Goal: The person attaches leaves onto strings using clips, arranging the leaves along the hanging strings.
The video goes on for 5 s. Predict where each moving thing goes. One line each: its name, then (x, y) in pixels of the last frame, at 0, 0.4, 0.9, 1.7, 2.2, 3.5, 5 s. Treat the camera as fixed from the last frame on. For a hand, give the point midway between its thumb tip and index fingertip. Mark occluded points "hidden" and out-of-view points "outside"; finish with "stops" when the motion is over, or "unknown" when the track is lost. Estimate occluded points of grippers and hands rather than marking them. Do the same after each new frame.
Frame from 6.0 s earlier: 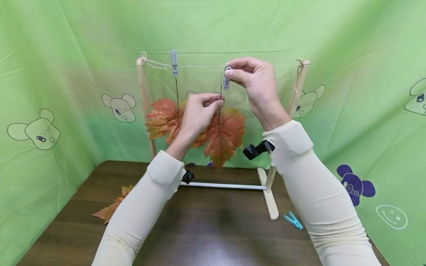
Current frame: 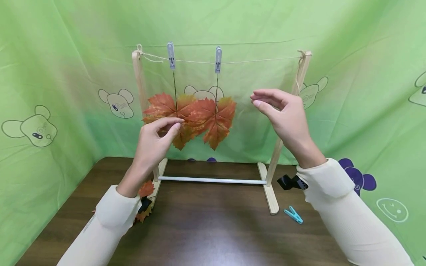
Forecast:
left hand: (193, 123) (183, 135) (174, 150) (171, 166) (169, 174) (172, 187) (175, 192)
right hand: (264, 98) (269, 112) (276, 133) (288, 156) (290, 167) (293, 188) (299, 203)

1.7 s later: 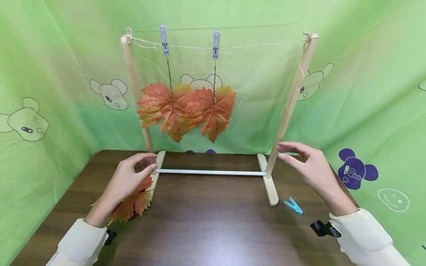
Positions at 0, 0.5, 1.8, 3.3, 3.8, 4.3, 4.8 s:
orange maple leaf: (129, 202) (129, 202) (129, 202) (129, 202) (129, 202) (129, 202) (135, 192)
left hand: (168, 161) (166, 169) (170, 182) (173, 186) (171, 186) stops
right hand: (290, 149) (291, 160) (294, 182) (300, 196) (297, 199) stops

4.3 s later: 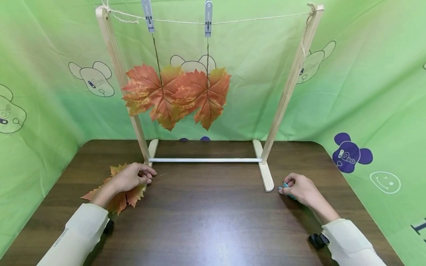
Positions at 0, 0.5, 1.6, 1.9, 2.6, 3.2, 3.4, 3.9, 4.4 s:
orange maple leaf: (118, 191) (119, 191) (121, 194) (123, 195) (125, 198) (128, 198) (130, 198) (134, 196) (142, 195)
turquoise clothespin: (286, 190) (286, 190) (288, 189) (288, 187) (286, 182) (284, 176) (284, 174) (282, 170) (280, 162)
left hand: (164, 178) (164, 179) (165, 178) (165, 178) (167, 178) (169, 175) (171, 173) (174, 170) (184, 168)
right hand: (294, 188) (293, 188) (294, 186) (294, 184) (292, 179) (290, 172) (290, 170) (288, 166) (286, 157)

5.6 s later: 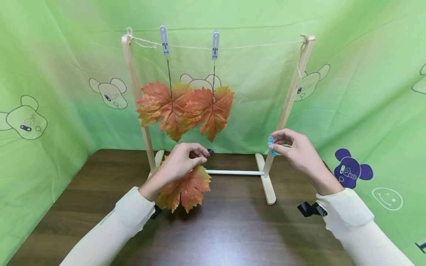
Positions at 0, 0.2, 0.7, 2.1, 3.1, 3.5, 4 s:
orange maple leaf: (183, 187) (188, 185) (201, 176) (233, 148) (250, 131) (254, 127) (257, 121)
turquoise clothespin: (272, 146) (271, 140) (272, 127) (271, 94) (271, 70) (273, 57) (269, 45)
left hand: (219, 158) (223, 155) (235, 145) (257, 112) (268, 91) (271, 86) (274, 82)
right hand: (281, 142) (280, 136) (282, 123) (282, 89) (282, 62) (286, 47) (283, 34)

